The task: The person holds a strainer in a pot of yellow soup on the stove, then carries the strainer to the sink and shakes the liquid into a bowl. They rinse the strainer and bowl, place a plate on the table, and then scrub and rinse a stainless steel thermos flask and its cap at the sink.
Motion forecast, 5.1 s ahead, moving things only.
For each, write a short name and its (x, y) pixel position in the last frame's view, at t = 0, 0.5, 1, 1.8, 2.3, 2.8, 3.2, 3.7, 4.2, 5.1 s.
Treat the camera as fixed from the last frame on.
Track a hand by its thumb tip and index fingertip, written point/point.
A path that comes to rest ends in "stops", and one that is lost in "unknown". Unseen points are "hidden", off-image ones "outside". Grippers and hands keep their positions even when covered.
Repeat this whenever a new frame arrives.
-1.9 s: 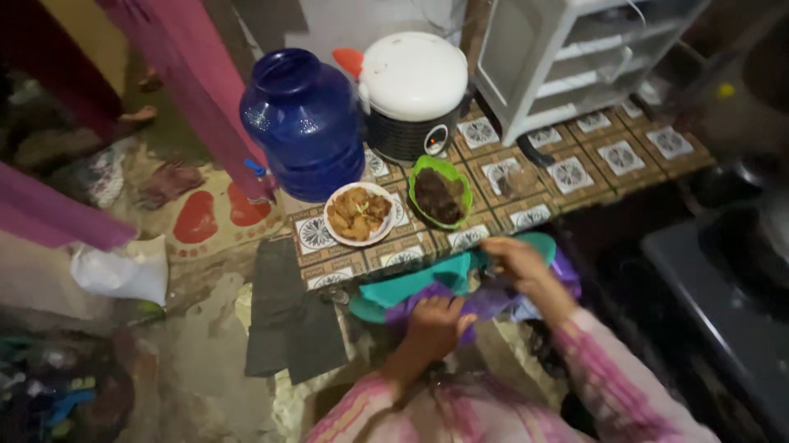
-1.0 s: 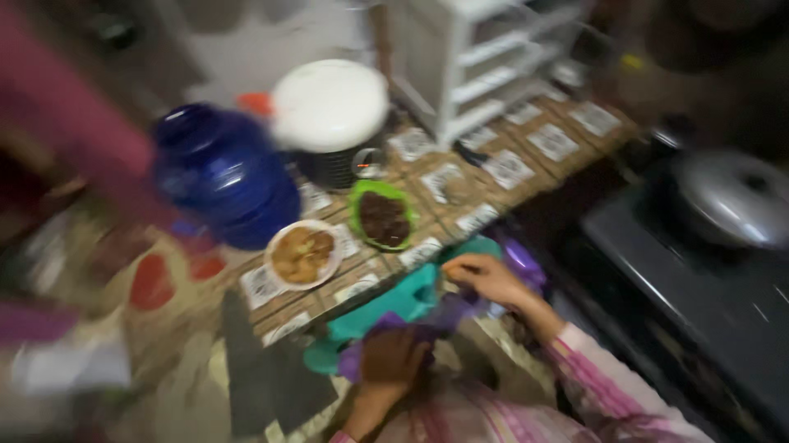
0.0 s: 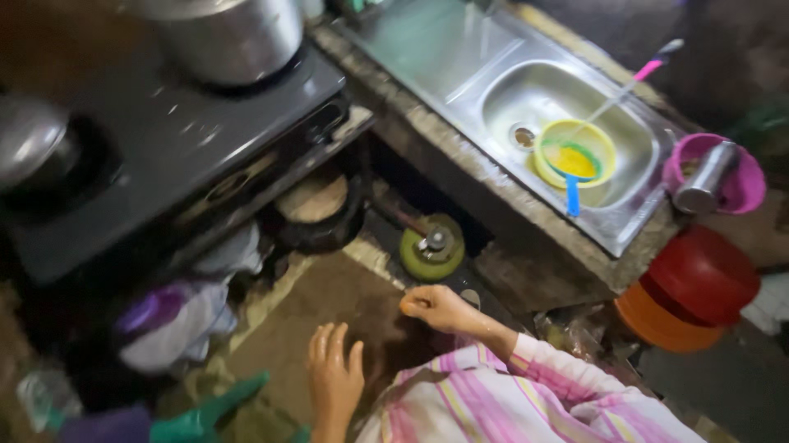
amber glass saucer: hidden hidden hidden hidden hidden hidden outside (477, 117) (507, 134) (502, 142)
left hand: (358, 342)/(342, 324) (445, 223)/(436, 204) (462, 116)/(458, 102) outside outside outside outside (463, 109)/(471, 103) (494, 127)/(499, 132) (492, 125)/(498, 129)
right hand: (406, 308)/(407, 308) (495, 221)/(492, 220) (522, 130)/(520, 131) outside outside outside outside (531, 148)/(535, 146) (526, 125)/(519, 124) (644, 106)/(650, 102)

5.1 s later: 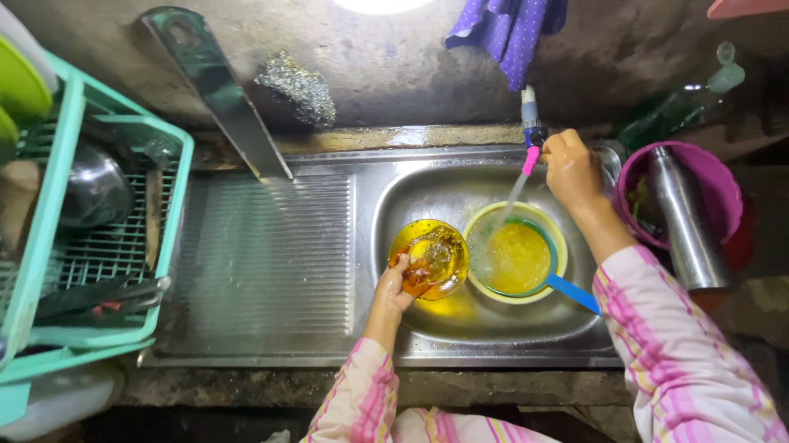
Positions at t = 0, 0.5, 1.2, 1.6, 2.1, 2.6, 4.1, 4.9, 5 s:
amber glass saucer: (429, 258) (450, 258) (464, 286) outside outside outside outside outside outside
black tap handle: (542, 135) (561, 136) (561, 136) hidden hidden hidden hidden hidden hidden
left hand: (405, 251)/(411, 243) (422, 256)/(431, 247) (409, 410)/(408, 385) outside outside outside outside outside outside
right hand: (549, 151)/(552, 146) (487, 246)/(477, 240) (494, 270)/(477, 260) outside outside outside outside outside outside

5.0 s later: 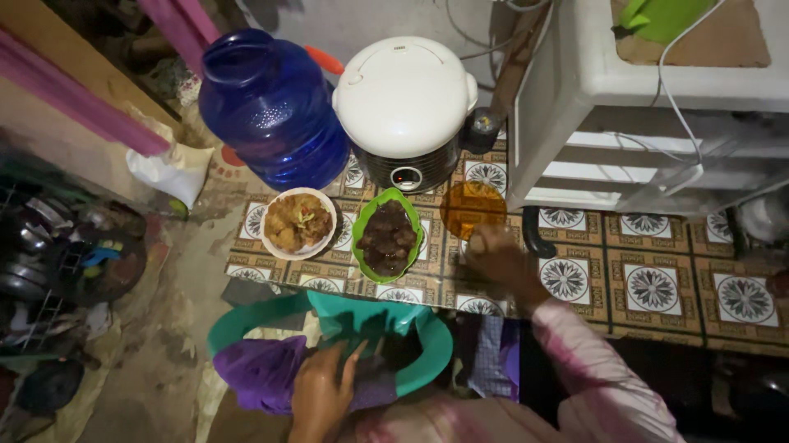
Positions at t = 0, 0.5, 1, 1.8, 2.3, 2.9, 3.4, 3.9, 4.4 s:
clear drinking glass: (482, 247) (477, 194) (464, 197) hidden hidden hidden hidden hidden hidden
left hand: (352, 357)/(343, 343) (353, 353)/(345, 343) (365, 362)/(359, 348) (61, 439)/outside outside outside outside outside outside
right hand: (470, 251)/(476, 231) (465, 202)/(474, 171) (460, 217)/(475, 182) (107, 371)/(74, 325) outside outside outside outside outside

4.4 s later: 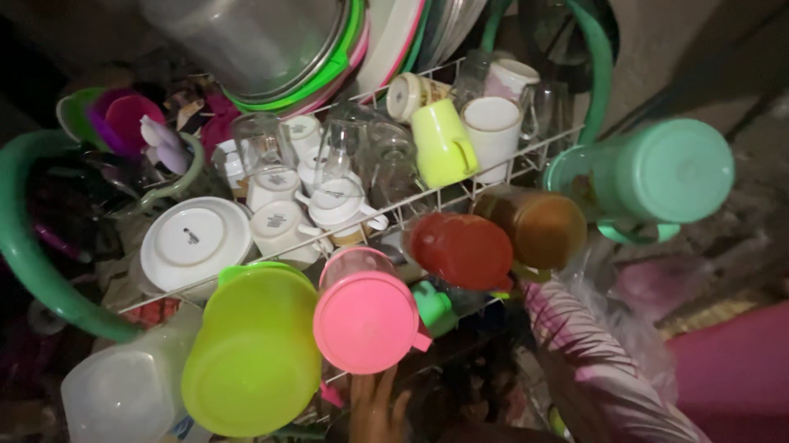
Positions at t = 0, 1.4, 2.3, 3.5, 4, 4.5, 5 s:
left hand: (406, 395)/(393, 359) outside unknown

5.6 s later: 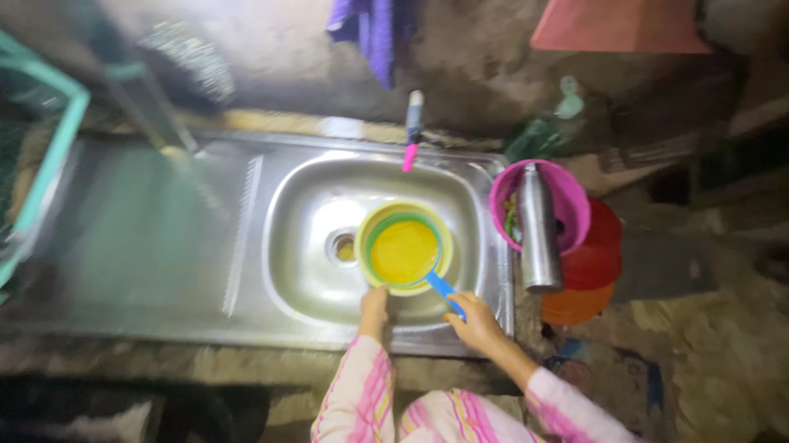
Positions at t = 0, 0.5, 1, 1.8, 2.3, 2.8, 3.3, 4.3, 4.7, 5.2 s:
yellow plastic bowl: (403, 249) (397, 259) (279, 272) (180, 283) stops
green strainer with blue handle: (404, 251) (398, 259) (285, 272) (189, 281) stops
stainless steel thermos flask: (538, 229) (540, 235) (515, 268) (388, 295) (404, 286) (396, 271) (419, 292) (450, 328) (423, 285) (434, 293)
green scouring pad: (512, 217) (512, 217) (512, 217) (512, 217) (496, 238) (424, 300) (413, 285) (468, 204) (431, 323) (447, 279)
left hand: (388, 275)/(387, 284) (387, 298)/(377, 285) (283, 317)/(273, 309) (385, 277)/(388, 276) (375, 259)/(407, 270) (379, 256)/(413, 261) (384, 268)/(409, 256) (478, 316)/(440, 262) (392, 257)/(429, 263) (398, 258)/(436, 257)
right hand: (443, 314)/(446, 293) (529, 265)/(560, 230) (525, 309)/(533, 262) (462, 255)/(467, 238) (504, 246)/(492, 229) (425, 314)/(421, 296) (405, 318)/(402, 291) (448, 201)/(459, 192) (425, 336)/(426, 314) (431, 285)/(429, 254)

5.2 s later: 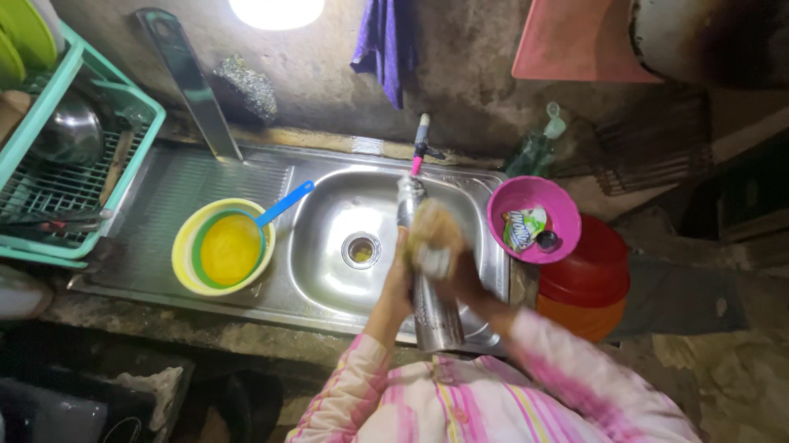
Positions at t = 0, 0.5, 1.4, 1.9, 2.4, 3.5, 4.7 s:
stainless steel thermos flask: (428, 265) (429, 271) (440, 272) (391, 238) (415, 254) (415, 257) (403, 257)
dark thermos cap: (547, 240) (547, 240) (547, 240) (547, 240) (547, 240) (483, 235) (418, 269)
green scouring pad: (430, 236) (428, 208) (462, 174) (404, 285) (430, 252) (493, 247) (429, 269)
left hand: (399, 232)/(433, 238) (398, 233)/(441, 250) (449, 259)/(440, 231) (369, 210)/(380, 222) (406, 231)/(420, 233) (438, 249)/(429, 240) (426, 245)/(435, 255)
right hand: (420, 246)/(420, 221) (415, 224)/(433, 189) (447, 173)/(452, 164) (416, 310)/(410, 284) (426, 267)/(434, 247) (484, 249)/(492, 231) (450, 278)/(441, 266)

